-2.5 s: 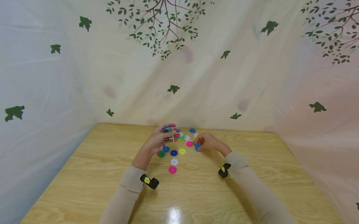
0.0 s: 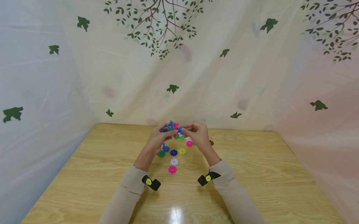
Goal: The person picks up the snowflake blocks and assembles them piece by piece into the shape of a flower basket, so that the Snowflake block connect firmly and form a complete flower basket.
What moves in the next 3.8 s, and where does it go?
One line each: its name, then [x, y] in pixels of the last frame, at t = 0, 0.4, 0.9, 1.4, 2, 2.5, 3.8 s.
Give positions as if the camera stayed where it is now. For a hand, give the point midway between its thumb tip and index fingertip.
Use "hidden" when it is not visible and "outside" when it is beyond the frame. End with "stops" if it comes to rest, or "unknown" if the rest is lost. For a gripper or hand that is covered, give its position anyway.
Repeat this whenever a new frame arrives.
blue snowflake block: [181, 130] [179, 132] [176, 133] [176, 134] [176, 135] [177, 137] [179, 139]
yellow snowflake block: [182, 151] [182, 151] [182, 151] [181, 151] [184, 149] [184, 131] [181, 131]
right hand: [183, 129] [182, 130] [183, 145] [181, 152] [184, 147] [185, 129] [182, 129]

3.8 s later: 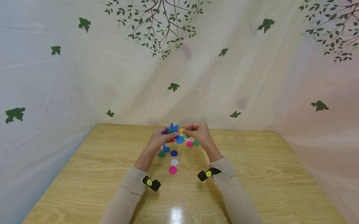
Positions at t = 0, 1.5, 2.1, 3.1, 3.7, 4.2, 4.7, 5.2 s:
blue snowflake block: [179, 139] [171, 141] [171, 142] [171, 141] [172, 142] [174, 142] [169, 139] [166, 138]
yellow snowflake block: [182, 132] [178, 137] [177, 137] [178, 138] [179, 139] [180, 138] [176, 137] [171, 137]
pink snowflake block: [190, 144] [190, 144] [189, 143] [186, 132] [183, 131] [181, 130] [179, 130] [177, 131]
left hand: [177, 133] [174, 129] [174, 130] [176, 129] [177, 131] [176, 130] [174, 127] [172, 127]
right hand: [183, 129] [189, 141] [189, 144] [187, 129] [184, 128] [182, 127] [181, 127] [184, 130]

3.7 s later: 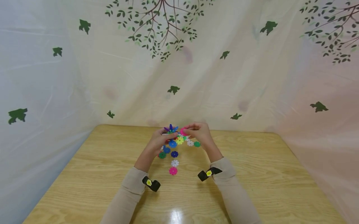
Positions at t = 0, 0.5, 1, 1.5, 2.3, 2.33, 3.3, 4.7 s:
blue snowflake block: [173, 144] [174, 143] [170, 141] [166, 139] [165, 140] [165, 140] [166, 140] [170, 145]
yellow snowflake block: [179, 141] [180, 139] [176, 138] [172, 138] [171, 140] [171, 140] [172, 140] [177, 144]
pink snowflake block: [183, 132] [181, 132] [180, 131] [178, 132] [178, 135] [178, 135] [179, 135] [183, 140]
brown snowflake block: [211, 145] [211, 145] [211, 145] [211, 145] [210, 144] [210, 144] [203, 140] [183, 131]
right hand: [184, 129] [182, 128] [182, 128] [185, 131] [210, 143] [210, 143] [202, 140] [185, 130]

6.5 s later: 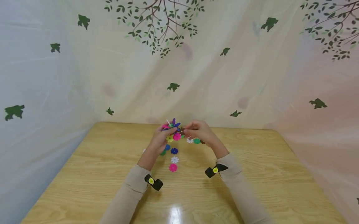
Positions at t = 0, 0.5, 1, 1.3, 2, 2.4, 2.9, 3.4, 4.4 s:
yellow snowflake block: [170, 139] [167, 136] [166, 136] [167, 136] [169, 141] [170, 142] [171, 142] [171, 141] [159, 127]
pink snowflake block: [177, 137] [174, 134] [173, 133] [175, 134] [178, 140] [178, 141] [178, 141] [179, 139] [166, 135]
brown snowflake block: [182, 131] [178, 128] [178, 127] [179, 127] [183, 134] [184, 136] [184, 135] [184, 135] [173, 134]
brown snowflake block: [203, 142] [203, 142] [203, 141] [204, 141] [192, 127] [186, 127] [184, 127] [184, 127] [178, 131]
right hand: [185, 130] [202, 137] [204, 142] [205, 140] [193, 126] [187, 126] stops

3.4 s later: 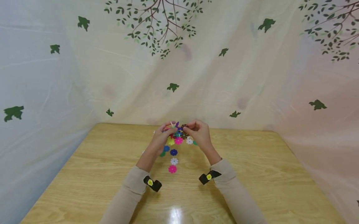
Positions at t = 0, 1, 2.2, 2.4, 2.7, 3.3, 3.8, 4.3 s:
multicolored snowflake block assembly: [176, 133] [168, 128] [168, 132] [168, 132] [168, 131] [168, 133] stops
yellow snowflake block: [171, 142] [159, 128] [159, 129] [160, 129] [160, 128] [159, 130] stops
pink snowflake block: [178, 141] [166, 137] [163, 139] [163, 139] [164, 138] hidden hidden hidden
brown snowflake block: [184, 136] [173, 135] [170, 140] stops
brown snowflake block: [184, 128] [178, 132] [177, 137] [176, 138] stops
green snowflake block: [195, 142] [195, 142] [198, 142] [196, 141] [191, 133] [183, 130] stops
right hand: [186, 127] [186, 127] [197, 143] [196, 141] [192, 133] [184, 129] stops

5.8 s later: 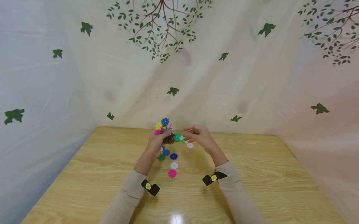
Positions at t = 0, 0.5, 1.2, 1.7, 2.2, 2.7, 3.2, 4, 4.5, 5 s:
blue snowflake block: [165, 121] [167, 122] [169, 124] [170, 125] [170, 125] [172, 125] [172, 123] [171, 121] [171, 122] [172, 124]
white snowflake block: [190, 146] [190, 146] [190, 147] [188, 141] [183, 134] [182, 133] [180, 132] [177, 133] [178, 135] [179, 137]
right hand: [184, 132] [190, 141] [191, 147] [189, 139] [185, 132] [184, 131] [182, 131] [180, 131] [188, 126] [195, 128]

